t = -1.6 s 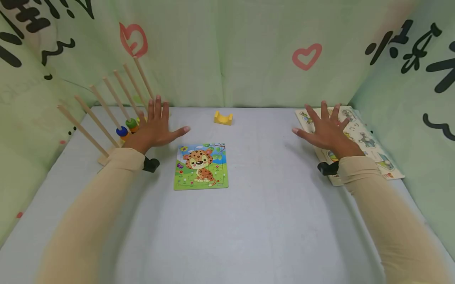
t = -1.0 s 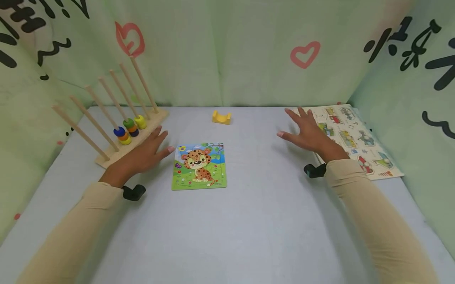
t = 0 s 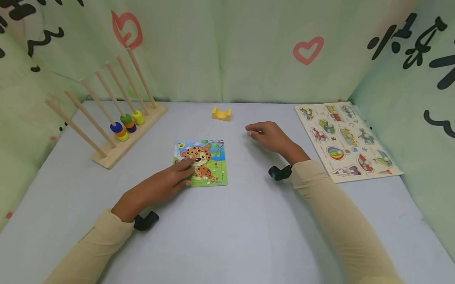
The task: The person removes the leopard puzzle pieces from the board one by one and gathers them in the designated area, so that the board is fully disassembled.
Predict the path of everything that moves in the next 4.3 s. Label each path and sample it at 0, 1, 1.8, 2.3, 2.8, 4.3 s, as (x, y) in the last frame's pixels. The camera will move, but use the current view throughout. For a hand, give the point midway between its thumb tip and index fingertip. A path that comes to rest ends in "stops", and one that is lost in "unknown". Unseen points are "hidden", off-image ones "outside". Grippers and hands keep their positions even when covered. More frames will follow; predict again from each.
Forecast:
right hand: (254, 131) (219, 134) (199, 138) (191, 141) (191, 141) (195, 140)

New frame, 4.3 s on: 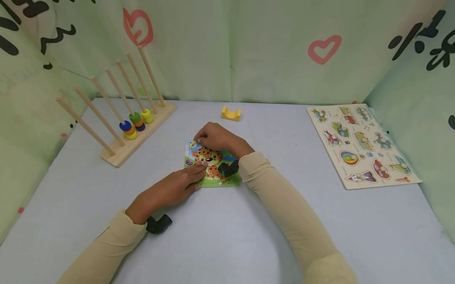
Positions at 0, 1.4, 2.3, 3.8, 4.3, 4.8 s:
leopard puzzle corner piece with yellow bee: (196, 148) (195, 148) (195, 146) (223, 144) (241, 144) (252, 143)
right hand: (203, 140) (202, 142) (200, 142) (226, 137) (246, 137) (258, 137)

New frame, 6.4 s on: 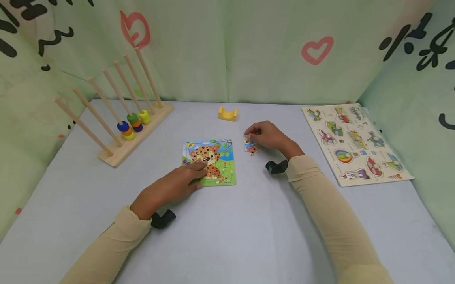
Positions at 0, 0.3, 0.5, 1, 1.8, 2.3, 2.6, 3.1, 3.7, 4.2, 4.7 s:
right hand: (253, 136) (246, 134) (239, 135) (218, 140) (205, 143) stops

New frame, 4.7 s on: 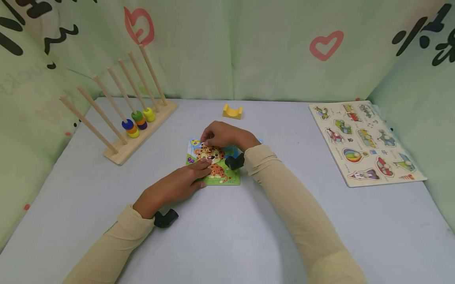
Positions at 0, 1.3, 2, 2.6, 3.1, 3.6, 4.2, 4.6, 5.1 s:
leopard puzzle piece with spotted forehead: (211, 148) (215, 145) (214, 142) (217, 142) (217, 138) (225, 137) (242, 138) (254, 140) (268, 142)
right hand: (211, 144) (215, 139) (218, 139) (222, 139) (223, 136) (229, 130) (247, 131) (259, 132) (271, 135)

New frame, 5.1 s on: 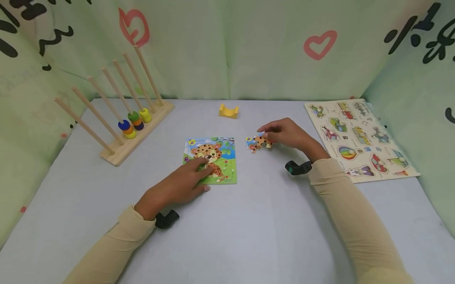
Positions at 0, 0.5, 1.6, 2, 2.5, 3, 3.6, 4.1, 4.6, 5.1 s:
leopard puzzle piece with spotted forehead: (264, 141) (270, 145) (270, 145) stops
right hand: (267, 134) (275, 139) (274, 140) (272, 135) (261, 133) (245, 138) (232, 142) (225, 145) (224, 148) (223, 149)

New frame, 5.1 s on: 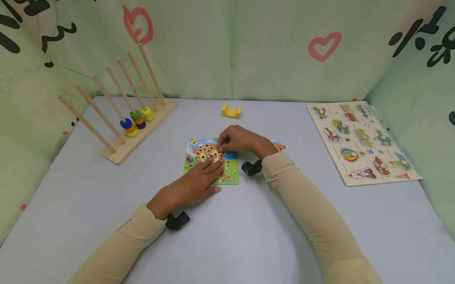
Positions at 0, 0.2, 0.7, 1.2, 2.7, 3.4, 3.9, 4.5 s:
leopard puzzle corner piece with sky and branch: (228, 151) (228, 151) (228, 151) (228, 151) (227, 150) (227, 150) (226, 143) (227, 141)
right hand: (226, 149) (225, 148) (224, 146) (227, 141) (227, 145) (226, 145) (227, 139) (229, 139)

